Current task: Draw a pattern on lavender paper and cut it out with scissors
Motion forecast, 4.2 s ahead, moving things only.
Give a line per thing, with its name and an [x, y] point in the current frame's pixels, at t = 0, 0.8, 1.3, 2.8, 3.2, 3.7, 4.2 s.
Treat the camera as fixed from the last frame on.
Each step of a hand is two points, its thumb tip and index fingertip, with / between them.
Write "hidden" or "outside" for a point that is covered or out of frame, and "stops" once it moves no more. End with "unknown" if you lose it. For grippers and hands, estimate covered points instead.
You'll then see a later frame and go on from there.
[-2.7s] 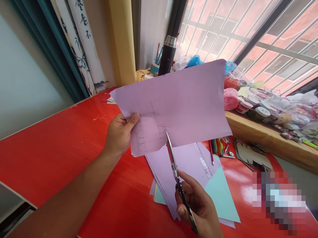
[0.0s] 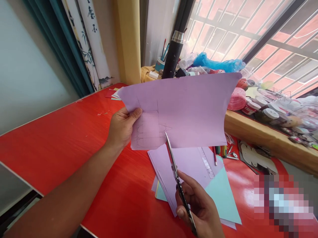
lavender paper sheet with pencil pattern: [176, 112] [179, 116] [179, 121] [179, 124] [180, 126] [173, 125] [173, 129]
metal scissors: [177, 178] [175, 180] [173, 181] [173, 183] [172, 183] [176, 176] [175, 172]
left hand: [144, 108]/[141, 108] [145, 108]/[141, 106] [144, 109]/[143, 107] [144, 110]/[143, 108] [144, 109]/[144, 110] [151, 119]/[152, 115] [163, 129]/[168, 125]
right hand: [178, 203]/[176, 172] [177, 209]/[174, 175] [175, 209]/[172, 176] [175, 209]/[172, 176] [174, 211]/[170, 177] [173, 195]/[173, 169] [171, 187]/[171, 166]

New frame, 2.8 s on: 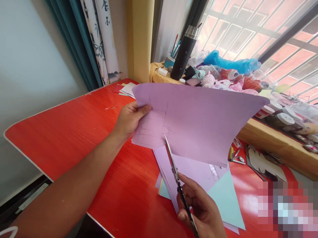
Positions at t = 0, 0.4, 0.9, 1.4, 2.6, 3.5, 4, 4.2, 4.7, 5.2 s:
lavender paper sheet with pencil pattern: [188, 122] [189, 124] [181, 123] [181, 127] [173, 108] [183, 118] [182, 121] [182, 123] [184, 124] [184, 126]
metal scissors: [178, 181] [177, 181] [182, 175] [180, 171] [183, 176] [180, 178] stops
left hand: [154, 106]/[152, 104] [154, 105]/[153, 106] [160, 116]/[160, 112] [172, 126]/[176, 123] [156, 109]/[161, 107] [161, 115]/[167, 114] [164, 119]/[168, 120] [166, 119]/[169, 120] [168, 120]/[169, 123] [169, 120]/[168, 129]
right hand: [180, 208]/[177, 175] [179, 210]/[175, 175] [178, 193]/[178, 168] [176, 185]/[175, 164] [188, 200]/[180, 168] [186, 203]/[175, 170] [187, 203]/[177, 169] [186, 203]/[177, 169] [187, 204]/[177, 170] [186, 206]/[177, 171]

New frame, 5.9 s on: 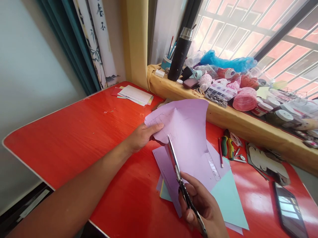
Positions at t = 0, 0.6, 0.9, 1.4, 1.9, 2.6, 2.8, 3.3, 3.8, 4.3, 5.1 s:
lavender paper sheet with pencil pattern: [182, 130] [183, 129] [186, 131] [185, 131] [185, 130] [185, 130] [185, 130] [186, 131] [186, 132] [185, 133] [186, 135]

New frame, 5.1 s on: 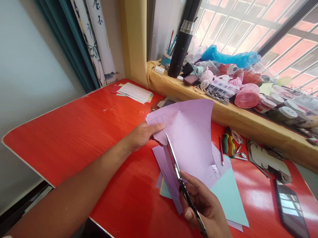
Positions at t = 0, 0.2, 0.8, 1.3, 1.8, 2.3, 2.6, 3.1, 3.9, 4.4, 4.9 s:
lavender paper sheet with pencil pattern: [186, 133] [187, 133] [186, 133] [186, 133] [186, 132] [185, 132] [185, 132] [163, 103] [166, 128] [165, 137] [164, 146]
metal scissors: [180, 180] [180, 180] [179, 180] [180, 180] [179, 179] [180, 179] [180, 180] [195, 172] [210, 162] stops
left hand: [167, 124]/[167, 130] [168, 124]/[167, 131] [167, 125]/[167, 130] [167, 125]/[167, 129] [167, 124]/[167, 129] [167, 124]/[166, 129] [167, 125]/[167, 129] [150, 105]/[151, 105] [178, 166]/[181, 158] [158, 122]/[157, 111] [154, 126]/[153, 124]
right hand: [185, 208]/[178, 173] [185, 208]/[178, 173] [184, 207]/[178, 173] [184, 206]/[177, 173] [183, 206]/[177, 173] [182, 205]/[177, 173] [184, 207]/[177, 173] [203, 192]/[191, 164] [222, 164]/[209, 157] [219, 165]/[208, 156] [218, 166]/[206, 155]

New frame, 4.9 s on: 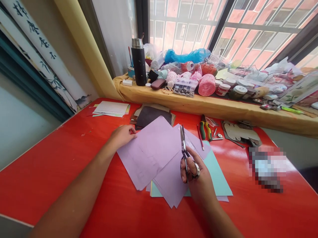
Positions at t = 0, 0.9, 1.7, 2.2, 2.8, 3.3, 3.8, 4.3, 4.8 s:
lavender paper sheet with pencil pattern: [150, 151] [151, 142] [129, 120] [127, 119] [131, 119] [134, 120] stops
metal scissors: [184, 152] [180, 155] [172, 164] [171, 166] stops
left hand: [136, 135]/[134, 134] [139, 132]/[133, 133] [107, 114]/[110, 121] [107, 116]/[111, 122] [109, 116]/[111, 123] [110, 116]/[113, 124] stops
right hand: [187, 154]/[184, 147] [181, 159]/[179, 148] [173, 181]/[171, 157] [174, 187]/[170, 159] [173, 191]/[168, 161] stops

